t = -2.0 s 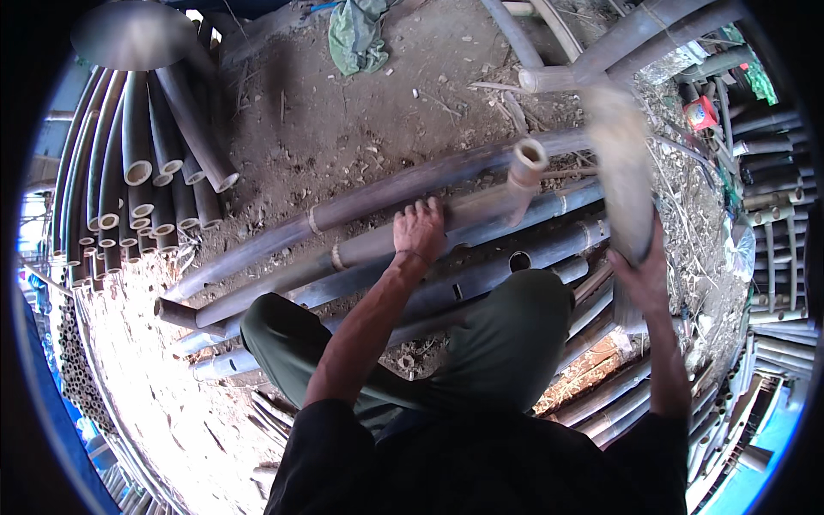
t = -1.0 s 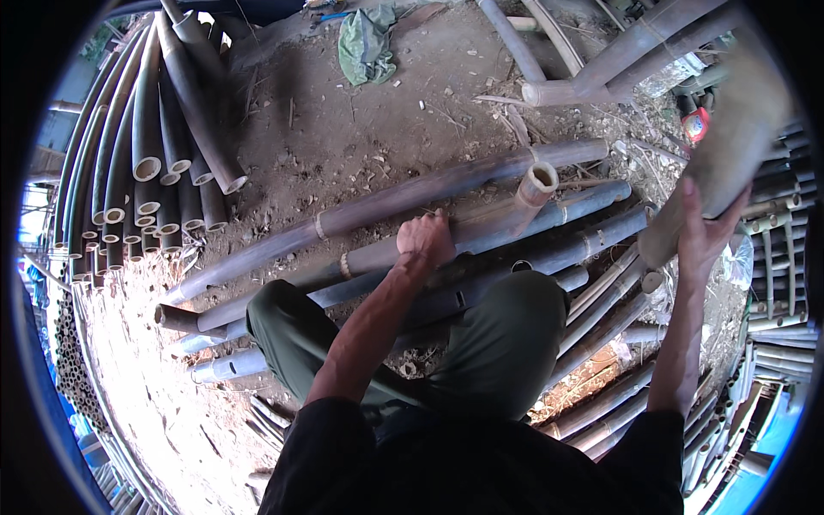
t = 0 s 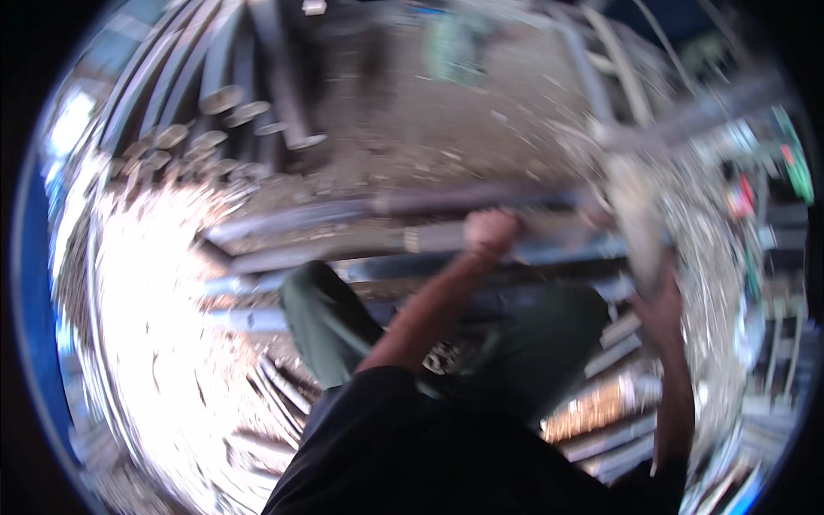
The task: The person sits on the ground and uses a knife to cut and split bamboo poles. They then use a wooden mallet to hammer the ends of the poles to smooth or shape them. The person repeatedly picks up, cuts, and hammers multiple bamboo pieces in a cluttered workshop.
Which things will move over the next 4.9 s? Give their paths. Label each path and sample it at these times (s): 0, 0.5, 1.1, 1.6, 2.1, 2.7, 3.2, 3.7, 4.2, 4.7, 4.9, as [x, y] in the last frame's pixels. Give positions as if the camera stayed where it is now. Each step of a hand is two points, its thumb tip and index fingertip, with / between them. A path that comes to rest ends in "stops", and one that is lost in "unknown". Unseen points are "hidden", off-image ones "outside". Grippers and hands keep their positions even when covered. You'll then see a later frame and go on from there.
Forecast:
wooden mallet club: [641, 238] [391, 103] [220, 188] [646, 153] [620, 221] [588, 201] [609, 240] [609, 381] [602, 326] [645, 268] [686, 231]
bamboo crossbar with two short end pieces: [431, 237] [379, 239] [362, 235] [407, 223] [443, 221] [423, 228] [410, 234] [423, 275] [432, 270] [426, 232] [432, 229]
left hand: [509, 234]/[509, 231] [386, 235]/[382, 226] [393, 228]/[389, 223] [413, 246]/[408, 218] [464, 229]/[457, 213] [465, 226]/[459, 211] [241, 234]/[229, 219] [210, 266]/[208, 265] [216, 272]/[212, 268] [399, 246]/[403, 203] [420, 241]/[417, 217]
right hand: [646, 295]/[680, 254] [444, 155]/[429, 75] [260, 221]/[226, 177] [643, 206]/[680, 157] [590, 256]/[635, 243] [579, 246]/[615, 228] [619, 271]/[599, 263] [629, 375]/[613, 363] [613, 302]/[602, 298] [627, 304]/[669, 279] [669, 266]/[717, 236]

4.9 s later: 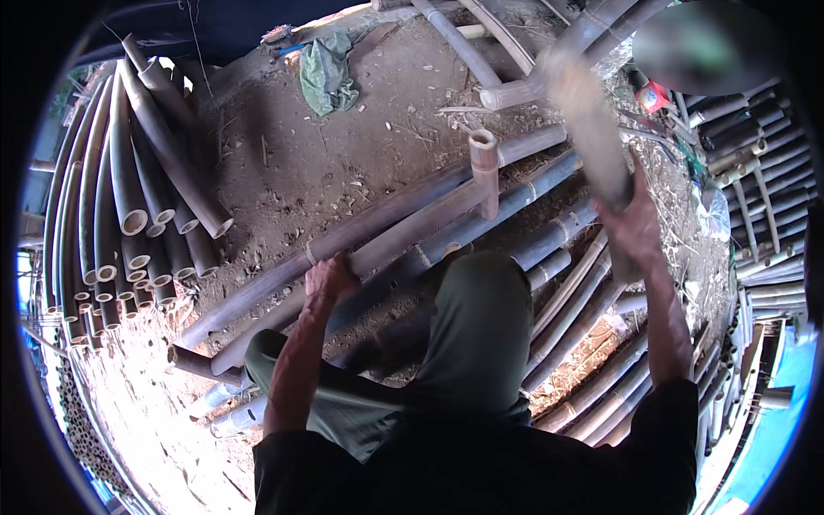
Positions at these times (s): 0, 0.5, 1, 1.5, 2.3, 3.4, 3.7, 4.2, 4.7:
wooden mallet club: [603, 157] [583, 112] [590, 282] hidden hidden hidden hidden hidden hidden
bamboo crossbar with two short end pieces: [364, 261] [368, 260] [374, 287] [353, 300] [347, 259] [353, 258] [354, 257] [344, 257] [344, 257]
long dark brown bamboo pole: [364, 225] [364, 225] [364, 225] [335, 242] [261, 236] [259, 248] [260, 247] [273, 275] [247, 302]
left hand: [358, 278]/[347, 257] [361, 276]/[351, 262] [364, 304]/[355, 283] [369, 289]/[360, 279] [365, 259]/[363, 256] [368, 260]/[364, 253] [369, 258]/[364, 251] [165, 318]/[158, 306] [158, 338]/[161, 348]
right hand: [599, 199]/[637, 148] [566, 174]/[596, 119] [574, 295]/[595, 279] [364, 251]/[331, 218] [330, 205]/[277, 188] [327, 216]/[270, 204] [335, 213]/[273, 204] [356, 242]/[302, 229] [355, 239]/[287, 222]

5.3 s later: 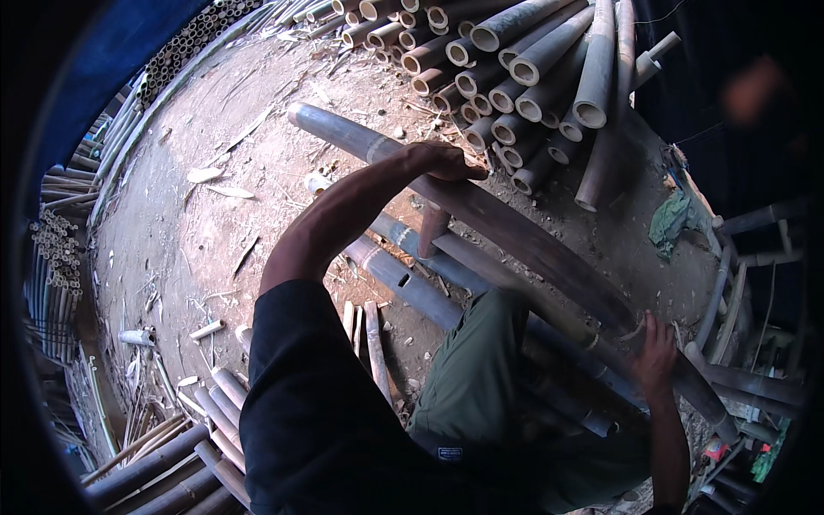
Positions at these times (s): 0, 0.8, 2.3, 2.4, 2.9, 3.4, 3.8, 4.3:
wooden mallet club: hidden hidden [647, 492] [647, 492] [613, 472] [656, 412] [658, 429] [734, 403]
long dark brown bamboo pole: [586, 283] [581, 283] [683, 341] [683, 331] [676, 324] [676, 324] [673, 327] [667, 328]
left hand: [490, 180]/[465, 167] [501, 155]/[461, 159] [671, 358]/[693, 324] [674, 352]/[698, 322] [671, 345]/[696, 321] [672, 345]/[692, 321] [670, 348]/[687, 326] [669, 353]/[686, 333]
right hand: [638, 358]/[653, 313] [633, 355]/[648, 312] [652, 507]/[656, 504] [635, 475]/[641, 479] [600, 468]/[594, 470] [629, 423]/[650, 403] [635, 445]/[663, 427] [715, 408]/[743, 397]

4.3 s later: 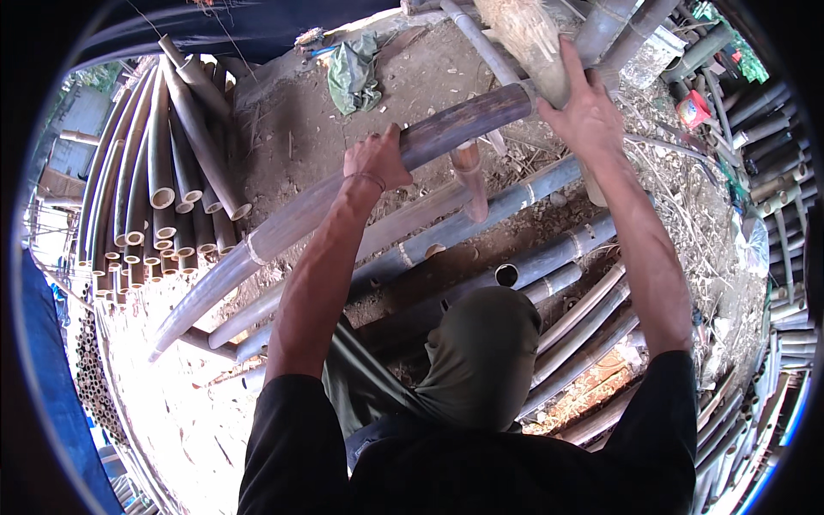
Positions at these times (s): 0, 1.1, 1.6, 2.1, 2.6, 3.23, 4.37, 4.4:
wooden mallet club: [547, 71] [579, 42] [548, 113] [567, 118] [381, 172] [252, 235] [107, 342] [112, 339]
long dark brown bamboo pole: [360, 174] [359, 197] [353, 215] [328, 223] [270, 246] [245, 267] [247, 290] [245, 289]
left hand: [404, 176]/[396, 136] [345, 236]/[335, 201] [347, 244]/[338, 212] [283, 279]/[277, 243] [254, 287]/[241, 241] [194, 320]/[189, 301] [175, 353]/[164, 336] [175, 352]/[164, 335]
right hand: [546, 110]/[555, 46] [551, 74]/[568, 14] [549, 136]/[549, 72] [568, 154]/[597, 88] [397, 200]/[391, 123] [273, 254]/[270, 184] [138, 351]/[113, 309] [146, 352]/[121, 312]

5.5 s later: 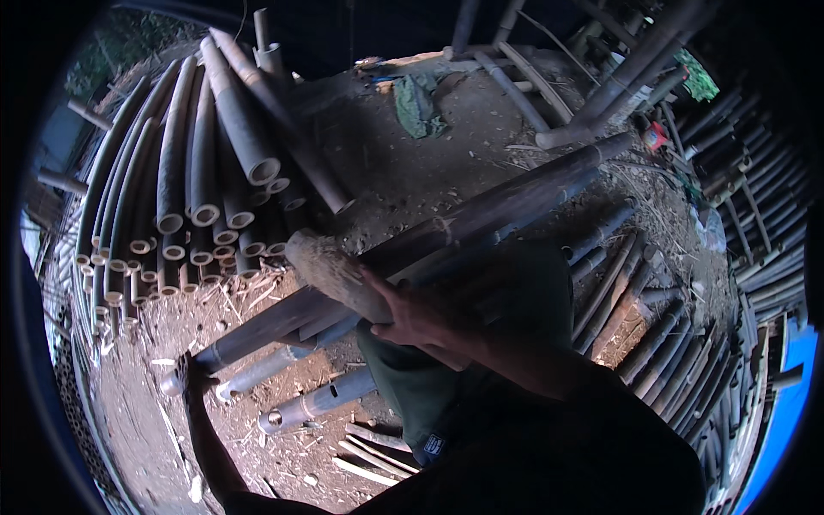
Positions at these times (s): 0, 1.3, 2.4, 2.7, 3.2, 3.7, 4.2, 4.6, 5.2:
wooden mallet club: [364, 294] [610, 142] [604, 166] [577, 172] [557, 162] [573, 180] [662, 327] [640, 345] [637, 343]
bamboo crossbar with two short end pieces: [430, 258] [430, 258] [430, 258] [430, 258] [430, 258] [430, 258] [409, 261] [445, 258] [412, 265]
long dark brown bamboo pole: [418, 242] [438, 221] [409, 229] [400, 234] [413, 237] [398, 241] [396, 217] [437, 208] [401, 257]
left hand: [218, 380]/[189, 349] [486, 202]/[473, 180] [439, 232]/[434, 201] [444, 241]/[427, 204] [489, 215]/[461, 190] [485, 216]/[463, 186] [452, 223]/[449, 188] [491, 212]/[487, 185] [485, 253]/[465, 228]
right hand: [384, 327]/[376, 262] [588, 155]/[593, 127] [586, 188]/[597, 150] [564, 201]/[575, 161] [547, 179]/[562, 140] [570, 205]/[581, 168] [612, 362]/[636, 356] [590, 391]/[613, 388] [593, 359]/[614, 350]

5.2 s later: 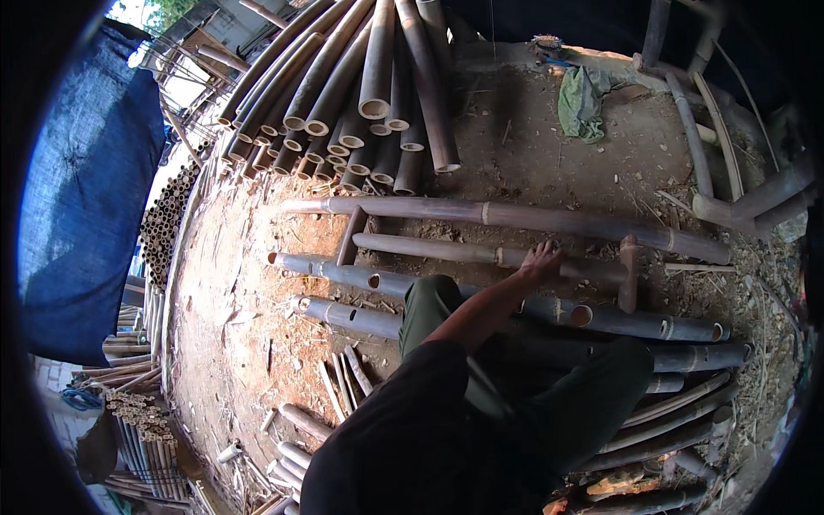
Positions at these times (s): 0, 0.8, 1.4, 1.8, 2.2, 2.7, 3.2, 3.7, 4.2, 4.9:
blue-gray bamboo pole with holes: [528, 305] [504, 312] [438, 323] [428, 317] [431, 323] [492, 308] [540, 309] [536, 302] [695, 370] [695, 370]
shorter brown bamboo pole: [657, 444] [657, 444] [657, 444] [657, 444] [657, 444] [657, 444] [657, 444] [652, 455] [687, 424] [181, 211]
left hand: [561, 283]/[558, 246] [358, 255]/[341, 273] [353, 280]/[355, 307] [353, 277]/[354, 305] [356, 283]/[359, 310] [374, 273]/[361, 267] [494, 333]/[500, 319] [483, 329]/[489, 316] [636, 432]/[676, 372] [119, 131]/[117, 129]
right hand: [590, 464]/[615, 473] [636, 444]/[662, 447] [650, 228]/[668, 263] [648, 232]/[664, 255] [653, 233]/[666, 257] [596, 305]/[609, 296] [616, 466]/[631, 476] [643, 435]/[642, 445] [675, 408]/[668, 395] [617, 344]/[638, 334]

